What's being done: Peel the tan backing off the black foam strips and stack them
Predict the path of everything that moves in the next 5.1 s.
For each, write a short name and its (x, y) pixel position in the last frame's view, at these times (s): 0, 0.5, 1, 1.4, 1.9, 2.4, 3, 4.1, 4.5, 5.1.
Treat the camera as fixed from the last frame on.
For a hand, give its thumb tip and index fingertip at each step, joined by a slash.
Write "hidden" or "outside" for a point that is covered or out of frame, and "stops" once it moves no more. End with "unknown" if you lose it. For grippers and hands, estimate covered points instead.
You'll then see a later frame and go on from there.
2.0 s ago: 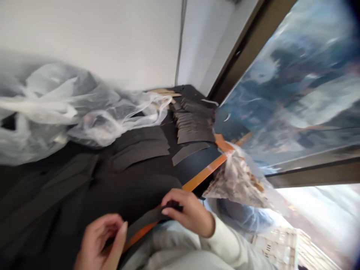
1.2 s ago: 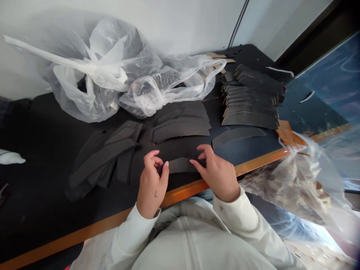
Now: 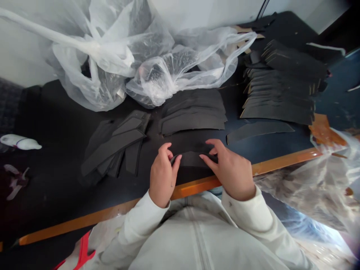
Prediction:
black foam strip: (191, 159) (186, 161) (191, 163) (202, 165) (197, 166) (198, 164) (198, 165) (202, 167) (200, 172) (187, 153)
left hand: (178, 156)/(173, 145) (166, 160)/(164, 151) (184, 173)/(193, 157) (198, 194)/(193, 159) (213, 200)/(208, 161) unknown
right hand: (204, 151)/(208, 143) (203, 152)/(208, 143) (204, 154)/(206, 143) (227, 157)/(237, 147) (223, 166)/(229, 156) (225, 168)/(226, 155) (226, 168)/(227, 153) (212, 192)/(216, 172) (240, 181)/(239, 166) (214, 183)/(210, 169)

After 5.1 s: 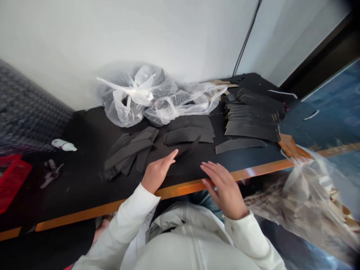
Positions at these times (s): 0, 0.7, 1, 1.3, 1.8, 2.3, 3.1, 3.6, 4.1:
black foam strip: (183, 153) (129, 148) (127, 152) (127, 152) (127, 152) (127, 152) hidden hidden hidden
black foam strip: (241, 144) (245, 144) (264, 179) (259, 175) (206, 173) (239, 155) (203, 181) (181, 159) (180, 164)
tan backing paper: hidden hidden hidden hidden hidden (186, 164) (226, 180) (243, 177) hidden
left hand: (172, 162)/(178, 151) (123, 157)/(126, 149) (164, 174)/(172, 174) (219, 175)/(214, 186) (197, 177)/(198, 186) (162, 167)/(162, 177) (206, 181)/(198, 170) (183, 155)/(173, 151) (179, 162)/(176, 158)
right hand: (204, 180)/(200, 166) (222, 163)/(223, 145) (247, 183)/(239, 173) (243, 183)/(232, 179) (198, 184)/(202, 189) (275, 151)/(265, 164) (237, 188)/(223, 165) (278, 178)/(275, 181) (345, 190)/(351, 197)

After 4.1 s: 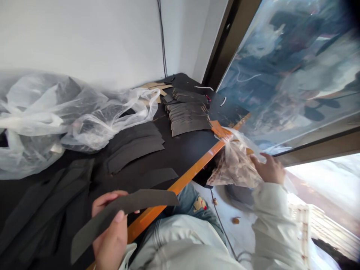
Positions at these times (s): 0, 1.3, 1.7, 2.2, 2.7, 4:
black foam strip: (124, 205) (142, 186) (142, 183) (142, 182) (143, 182) (142, 187)
left hand: (120, 204)/(118, 198) (131, 189)/(115, 181) (132, 188)/(116, 181) (132, 187)/(116, 179) (134, 187)/(119, 178) (97, 207)/(101, 195)
right hand: (251, 153)/(255, 155) (149, 173)/(155, 163) (151, 175)/(154, 172) stops

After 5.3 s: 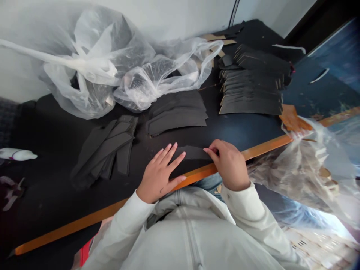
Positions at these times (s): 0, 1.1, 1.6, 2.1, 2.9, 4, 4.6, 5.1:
black foam strip: (188, 153) (191, 155) (151, 136) (101, 142) (110, 146) stops
black foam base strip: (177, 121) (177, 121) (177, 121) (176, 125) (191, 154) hidden hidden hidden
black foam strip: (251, 108) (251, 108) (251, 108) (251, 108) (249, 108) (216, 158) (227, 153) (190, 179)
tan backing paper: hidden hidden hidden hidden hidden hidden (184, 169) (195, 188)
right hand: (205, 147)/(210, 153) (217, 168)/(217, 149) (214, 159)/(206, 153) (179, 151)/(178, 131) (232, 120)/(235, 104) (210, 187)/(209, 169) (255, 141)/(249, 158) unknown

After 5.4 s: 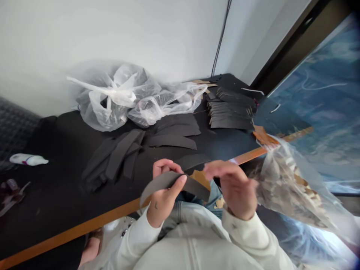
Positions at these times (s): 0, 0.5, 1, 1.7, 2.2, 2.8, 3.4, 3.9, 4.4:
black foam strip: (172, 180) (165, 171) (172, 171) (179, 163) (181, 163) (181, 162) (180, 163) (179, 166) (181, 168)
tan backing paper: (201, 180) (229, 166) hidden hidden hidden hidden hidden hidden hidden
left hand: (182, 175)/(173, 166) (172, 161)/(162, 160) (177, 169)/(167, 165) (171, 169)/(163, 162) (173, 168)/(167, 159) (174, 167)/(168, 158) (171, 171)/(163, 159) (164, 176)/(158, 165) (158, 175)/(163, 161)
right hand: (246, 190)/(207, 177) (233, 164)/(231, 167) (304, 163)/(307, 157) (193, 158)/(195, 155) (190, 157)/(193, 157) stops

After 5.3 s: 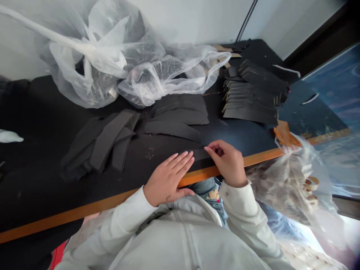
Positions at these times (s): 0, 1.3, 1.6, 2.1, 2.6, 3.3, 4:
black foam strip: (191, 157) (180, 196) (85, 140) (91, 143) stops
black foam base strip: (173, 130) (166, 133) (166, 146) (191, 155) stops
black foam strip: (250, 115) (250, 115) (250, 115) (248, 114) (239, 165) (241, 172) (235, 147)
left hand: (196, 197)/(194, 159) (164, 206)/(177, 191) (81, 165)/(83, 137) (160, 176)/(161, 151) (174, 187)/(179, 167) (199, 187)/(193, 194) (158, 172)/(152, 185)
right hand: (206, 147)/(207, 149) (190, 150)/(184, 136) (195, 155)/(188, 145) (228, 129)/(232, 112) (231, 172)/(229, 160) (197, 207)/(204, 189) (271, 135)/(261, 141)

